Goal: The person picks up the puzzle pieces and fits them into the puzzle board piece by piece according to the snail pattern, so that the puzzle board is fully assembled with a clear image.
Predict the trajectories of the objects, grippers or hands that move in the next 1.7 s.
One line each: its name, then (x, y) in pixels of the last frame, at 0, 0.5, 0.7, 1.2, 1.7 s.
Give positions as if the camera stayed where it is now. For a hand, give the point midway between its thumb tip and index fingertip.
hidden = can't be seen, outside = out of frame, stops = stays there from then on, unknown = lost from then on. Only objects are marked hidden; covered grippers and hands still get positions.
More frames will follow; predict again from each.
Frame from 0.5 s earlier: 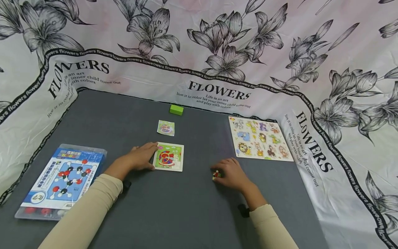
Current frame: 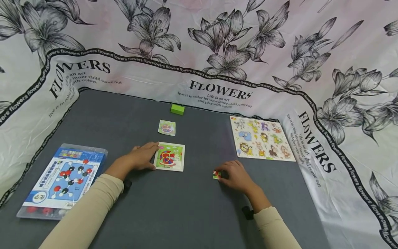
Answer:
small green puzzle piece: (216, 175) (191, 166) (182, 164) (178, 164) (178, 165)
right hand: (219, 174) (195, 166) (187, 166) (181, 166) (181, 166)

